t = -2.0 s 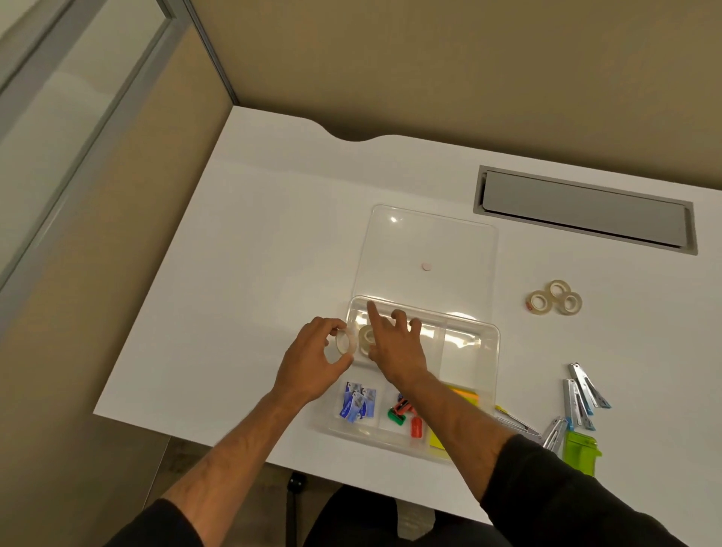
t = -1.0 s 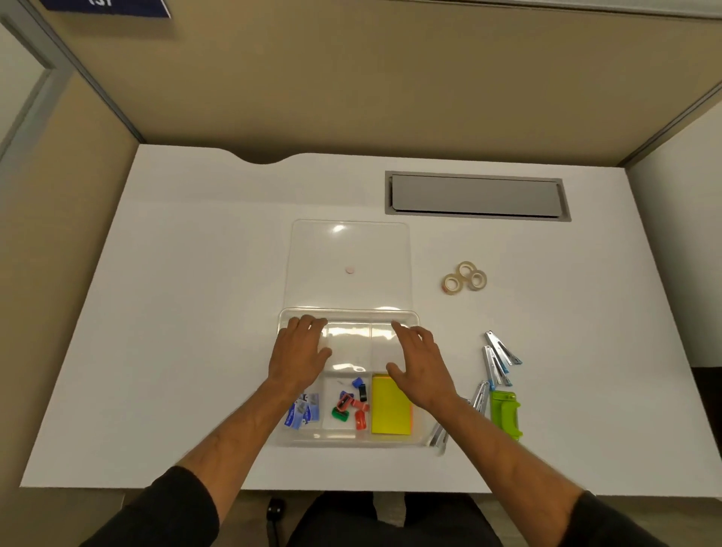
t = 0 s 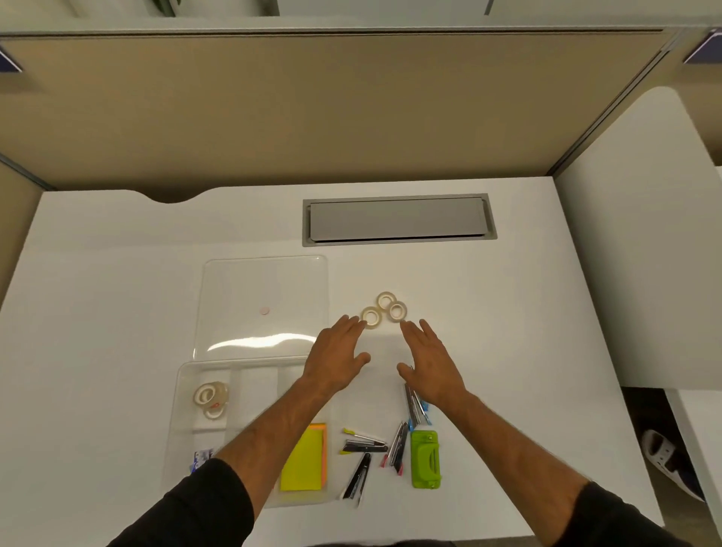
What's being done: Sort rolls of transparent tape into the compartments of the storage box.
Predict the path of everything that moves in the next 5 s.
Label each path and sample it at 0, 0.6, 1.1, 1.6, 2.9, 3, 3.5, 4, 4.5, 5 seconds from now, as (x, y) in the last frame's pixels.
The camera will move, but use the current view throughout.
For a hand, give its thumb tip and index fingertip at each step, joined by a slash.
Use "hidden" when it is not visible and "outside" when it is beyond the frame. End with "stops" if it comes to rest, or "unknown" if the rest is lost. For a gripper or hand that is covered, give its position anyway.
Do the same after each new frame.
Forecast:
transparent tape roll: (371, 317) (375, 317) (366, 318) (359, 314) (289, 371) (273, 385) (194, 422) (200, 407) (201, 413) (200, 416)
transparent tape roll: (386, 301) (386, 301) (386, 301) (386, 300) (329, 360) (318, 369) (244, 418) (248, 420) (237, 418) (236, 417)
transparent tape roll: (397, 311) (397, 311) (396, 314) (395, 308) (339, 357) (329, 366) (260, 409) (266, 413) (256, 411) (255, 409)
left hand: (369, 350)/(361, 318) (375, 332)/(373, 305) (364, 330)/(364, 307) (362, 324)/(358, 301) (297, 387)/(285, 352) (279, 402)/(267, 366) (200, 440)/(192, 408) (201, 423)/(196, 394) (209, 430)/(196, 403) (209, 422)/(201, 396)
right hand: (399, 360)/(407, 319) (407, 327)/(405, 312) (396, 324)/(398, 301) (389, 315)/(398, 279) (323, 374)/(331, 329) (307, 385)/(316, 339) (240, 432)/(241, 383) (243, 437)/(246, 387) (232, 433)/(237, 383) (230, 433)/(236, 382)

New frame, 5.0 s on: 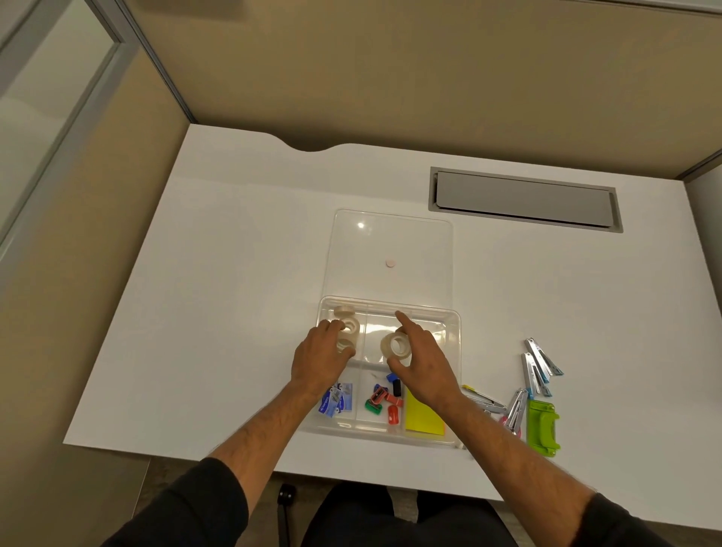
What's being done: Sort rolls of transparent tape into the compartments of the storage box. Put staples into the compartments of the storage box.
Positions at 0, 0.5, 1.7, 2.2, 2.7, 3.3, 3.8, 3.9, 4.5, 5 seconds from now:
transparent tape roll: (393, 346) (359, 345) (341, 324) (338, 321) hidden hidden hidden hidden hidden hidden
transparent tape roll: (399, 345) (369, 343) (370, 332) (345, 338) hidden hidden hidden hidden hidden hidden
metal stapler with yellow tips: (485, 400) (485, 400) (485, 400) (485, 400) (485, 400) (485, 400) (485, 400) (485, 400) (491, 407) (492, 388)
left hand: (356, 350)/(346, 326) (375, 359)/(364, 326) (342, 340)/(331, 316) (323, 356)/(310, 321) (364, 357)/(357, 320) (456, 408)/(454, 360) (497, 434)/(498, 395) (495, 430)/(498, 398) (465, 410)/(476, 396) (473, 391)/(479, 384)
right hand: (388, 359)/(399, 313) (361, 349)/(377, 311) (357, 344)/(372, 306) (339, 352)/(341, 309) (378, 359)/(383, 316) (474, 418)/(491, 365) (544, 437)/(548, 391) (549, 442)/(550, 398) (550, 438)/(545, 400) (524, 424)/(521, 411)

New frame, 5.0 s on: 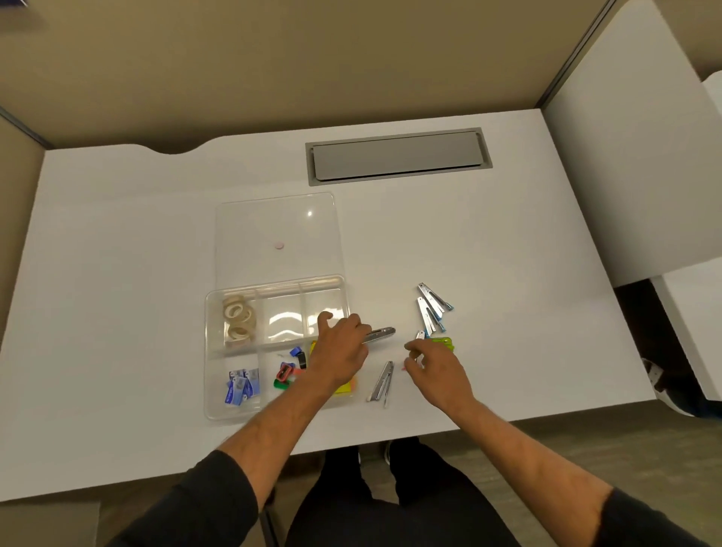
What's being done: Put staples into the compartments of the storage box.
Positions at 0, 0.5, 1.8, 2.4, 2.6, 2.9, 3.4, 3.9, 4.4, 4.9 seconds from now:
metal stapler with yellow tips: (376, 335) (345, 347) (293, 303) stops
metal stapler: (382, 383) (377, 379) (371, 335) (306, 314) (281, 311) (276, 305) (270, 313) stops
left hand: (356, 342)/(365, 335) (331, 358)/(339, 336) (299, 321)/(285, 311) (277, 331)/(261, 299) (262, 336)/(246, 301) (249, 327)/(233, 291) (254, 321)/(241, 287) (326, 319)/(316, 284) (409, 347)/(400, 312) (428, 364)/(420, 334)
right hand: (406, 360)/(404, 349) (367, 379)/(389, 383) (363, 345)/(372, 350) (297, 325)/(307, 328) (273, 321)/(287, 326) (266, 314)/(283, 314) (271, 308)/(279, 305) (338, 317)/(341, 285) (425, 316)/(421, 286) (454, 324)/(448, 296)

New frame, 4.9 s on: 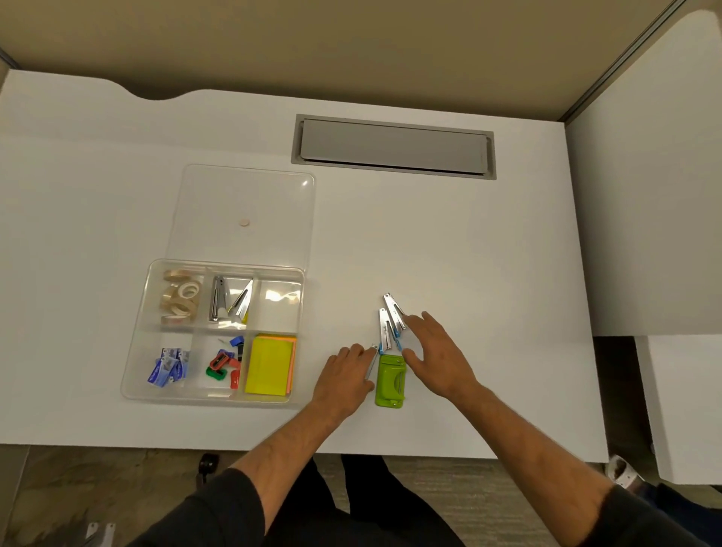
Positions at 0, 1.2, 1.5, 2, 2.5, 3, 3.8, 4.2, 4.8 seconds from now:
metal stapler with pink tips: (371, 363) (340, 339) (335, 338) (257, 323) (225, 296) (237, 291) (236, 298) stops
metal stapler with blue tips: (387, 332) (384, 330) (375, 328) (338, 317) (293, 323) (281, 324) (218, 298) (220, 291) (224, 287)
left hand: (373, 383)/(373, 348) (330, 361)/(339, 330) (322, 360)/(331, 330) (246, 346)/(252, 313) (220, 310)/(217, 284) (227, 308)/(228, 271) (202, 313)/(199, 310) (203, 300)/(200, 304) (212, 298)/(206, 305)
right hand: (406, 348)/(408, 316) (369, 349)/(395, 351) (375, 347)/(389, 351) (337, 339)/(350, 345) (286, 344)/(301, 347) (269, 341)/(285, 345) (224, 325)/(247, 290) (242, 334)/(254, 310) (269, 335)/(275, 318)

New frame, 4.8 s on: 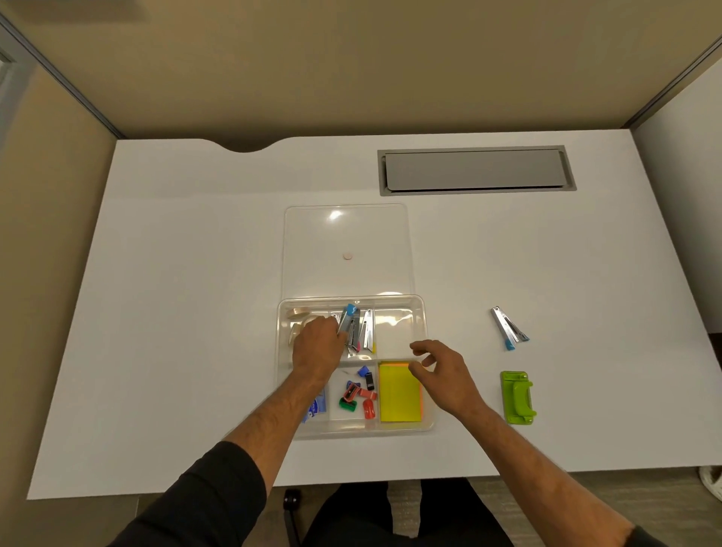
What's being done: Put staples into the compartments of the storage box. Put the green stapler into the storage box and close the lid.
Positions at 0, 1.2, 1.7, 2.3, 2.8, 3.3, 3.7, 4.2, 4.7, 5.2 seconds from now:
metal stapler with blue tips: hidden (503, 323) (501, 326) (432, 326) (368, 326) (359, 324) stops
left hand: (341, 332)/(335, 339) (463, 354)/(443, 307) (459, 351)/(439, 308) (346, 363)/(320, 323) (316, 369)/(296, 329) (320, 370)/(300, 329) (319, 370)/(299, 329) (325, 363)/(304, 321) (468, 396)/(454, 359) (527, 415)/(504, 399)
right hand: (412, 363)/(412, 345) (504, 340)/(514, 324) (503, 341)/(506, 337) (431, 343)/(435, 333) (365, 341)/(373, 329) (349, 337)/(359, 329) (348, 345)/(355, 326) (365, 348)/(368, 325) (487, 372)/(479, 355) (538, 392)/(512, 376)

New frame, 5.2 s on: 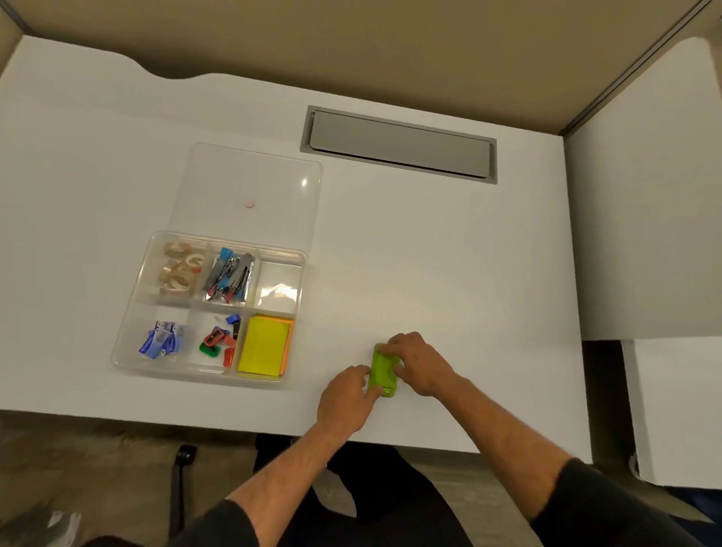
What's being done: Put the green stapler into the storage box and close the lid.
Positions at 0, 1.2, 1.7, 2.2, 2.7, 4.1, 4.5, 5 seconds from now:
green plastic stapler: (385, 370) (301, 342) (281, 317) (267, 294) (271, 283) stops
left hand: (382, 384)/(370, 368) (290, 330)/(296, 310) (199, 302)/(193, 258) (202, 306)/(198, 261) (201, 308)/(199, 263) (190, 231)/(174, 196) (188, 205)/(180, 183) (191, 189)/(182, 175)
right hand: (399, 364)/(381, 347) (303, 348)/(317, 342) (277, 318)/(292, 322) (263, 290)/(275, 300) (263, 274)/(273, 290) (280, 234)/(304, 219) (296, 217)/(317, 207) (298, 205)/(320, 203)

